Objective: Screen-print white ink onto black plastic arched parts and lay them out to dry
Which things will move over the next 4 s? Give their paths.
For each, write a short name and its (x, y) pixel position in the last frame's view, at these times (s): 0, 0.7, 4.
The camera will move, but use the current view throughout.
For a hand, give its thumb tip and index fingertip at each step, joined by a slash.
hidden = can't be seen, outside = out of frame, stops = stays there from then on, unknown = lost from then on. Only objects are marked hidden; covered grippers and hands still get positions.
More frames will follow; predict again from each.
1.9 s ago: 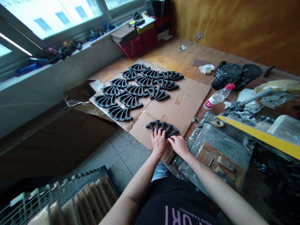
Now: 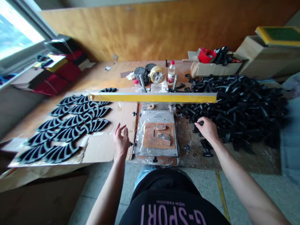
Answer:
screen-printing frame with yellow edge: (155, 97) (155, 131) hidden
black plastic arched part: (200, 124) hidden (115, 141)
left hand: (127, 128)/(127, 126) (130, 127)/(134, 125) unknown
right hand: (196, 123)/(196, 123) (178, 119)/(176, 115) (176, 118)/(175, 115)

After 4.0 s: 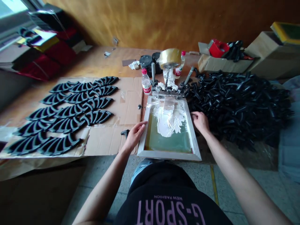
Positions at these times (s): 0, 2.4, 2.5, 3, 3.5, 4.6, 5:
screen-printing frame with yellow edge: hidden (181, 89) (181, 89) (169, 127) (166, 126) (185, 93) (183, 88)
ink-covered squeegee: (169, 104) (169, 104) (169, 104) (169, 104) (171, 132) (172, 78) (172, 78)
large roll of tan tape: hidden (168, 64) (168, 64) (170, 58) (170, 62) stops
black plastic arched part: hidden (173, 123) (166, 127) hidden hidden (168, 126) (118, 135)
right hand: (188, 113)/(186, 111) (177, 126)/(173, 123) (171, 127)/(166, 126) (188, 111)/(187, 107) (172, 131)/(169, 133) (173, 127)/(176, 126) (193, 127)/(189, 126)

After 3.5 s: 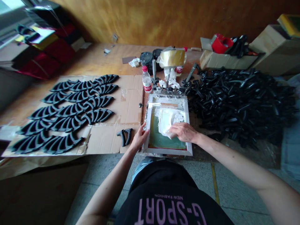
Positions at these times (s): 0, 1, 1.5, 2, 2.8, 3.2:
screen-printing frame with yellow edge: (168, 124) (188, 91) (186, 86) stops
ink-covered squeegee: (172, 131) (174, 76) (174, 76) (174, 76) (168, 112) (170, 124)
black plastic arched part: hidden (169, 125) (119, 134) (118, 141) stops
left hand: (149, 130)/(146, 124) (137, 95)/(146, 95) (126, 135)/(129, 139) (129, 113)/(131, 117) (149, 129)/(146, 123) (149, 130)/(146, 124)
right hand: (174, 129)/(171, 132) (175, 126)/(177, 125) (195, 126)/(191, 124) (188, 120)/(187, 118) (169, 115)/(169, 113) (173, 128)/(170, 129)

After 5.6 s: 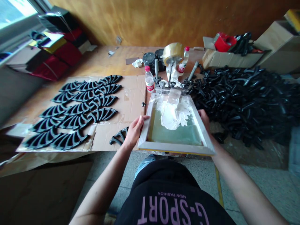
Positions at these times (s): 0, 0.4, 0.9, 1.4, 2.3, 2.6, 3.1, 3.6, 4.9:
screen-printing frame with yellow edge: (174, 123) (170, 123) (170, 123) (179, 112) (183, 84) stops
ink-covered squeegee: (174, 96) (169, 114) (173, 131) (174, 81) stops
large roll of tan tape: (173, 54) (174, 57) (174, 57) (173, 57) (172, 61) stops
black plastic arched part: (133, 133) (133, 133) (133, 133) (132, 133) (131, 132) (131, 133) (129, 129) (129, 129) (110, 126)
black plastic arched part: (121, 136) (121, 136) (121, 136) (121, 136) (121, 136) (122, 137) (121, 131) (120, 130) hidden
black plastic arched part: (116, 141) (116, 141) (116, 141) (116, 141) (116, 141) (116, 141) (115, 132) (113, 131) hidden
black plastic arched part: hidden hidden hidden hidden (109, 150) (111, 147) (109, 134) (109, 135) hidden
left hand: (143, 117)/(149, 118) (151, 129)/(149, 124) (151, 128)/(149, 124) (135, 99)/(147, 102) (114, 145)/(121, 148) (115, 144)/(122, 151) (113, 132)/(113, 139) (129, 138)/(125, 131) (122, 133)/(116, 128)
right hand: (190, 112)/(190, 112) (169, 118)/(169, 116) (173, 130)/(170, 131) (200, 87)/(201, 83) (130, 137)/(131, 137) (130, 132)/(135, 133) (129, 134)/(130, 130) (131, 135)/(130, 133) (164, 125)/(161, 123)

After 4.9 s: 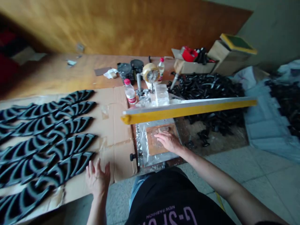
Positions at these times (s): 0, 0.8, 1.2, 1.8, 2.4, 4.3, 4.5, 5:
screen-printing frame with yellow edge: (183, 109) (183, 109) (173, 137) (164, 135) (169, 136) (167, 136) (164, 135) (164, 135)
ink-covered squeegee: (162, 94) (162, 94) (162, 94) (170, 143) (164, 110) (161, 113) (160, 119) (164, 137)
large roll of tan tape: (150, 73) (150, 73) (152, 68) (157, 72) (156, 68) (156, 69) (156, 72) (156, 72)
black plastic arched part: hidden (163, 135) hidden hidden hidden (129, 149) stops
left hand: (109, 163)/(99, 158) (128, 119)/(129, 115) (138, 138)/(142, 135) (144, 145)/(139, 138) (141, 139)/(140, 134) (145, 144)/(143, 139) (147, 146)/(141, 139) (147, 146)/(143, 142)
right hand: (158, 139)/(154, 137) (169, 138)/(162, 137) unknown

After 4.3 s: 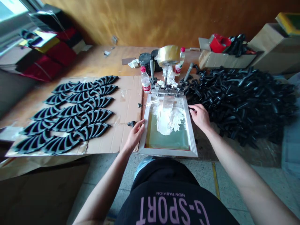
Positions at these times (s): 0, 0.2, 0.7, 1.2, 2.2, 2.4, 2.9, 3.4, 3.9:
screen-printing frame with yellow edge: (168, 124) (166, 123) (166, 123) (171, 121) (179, 85) (179, 85) (179, 85) (170, 123) (179, 85)
ink-covered squeegee: (168, 103) (167, 108) (167, 127) (169, 74) (169, 74) (169, 74) (169, 74) (169, 74) (168, 123)
large roll of tan tape: (168, 55) (168, 58) (168, 58) (168, 55) (166, 62) (166, 62) (166, 62) (168, 55) (168, 60)
black plastic arched part: hidden hidden (214, 138) (214, 138) (214, 138) (208, 135) (172, 126) hidden hidden
left hand: (145, 125)/(146, 122) (148, 129)/(146, 123) (148, 129)/(146, 126) (133, 110)/(143, 113) (128, 128)/(128, 134) (129, 128)/(128, 136) (127, 105)/(131, 107) (139, 115)/(144, 116) (147, 129)/(145, 123)
right hand: (187, 111)/(185, 104) (169, 112)/(166, 107) (171, 128)/(167, 129) (190, 90)/(191, 83) (218, 135)/(212, 135) (213, 133)/(207, 132) (175, 129)/(176, 125) (191, 112)/(189, 109) (170, 123)/(168, 125)

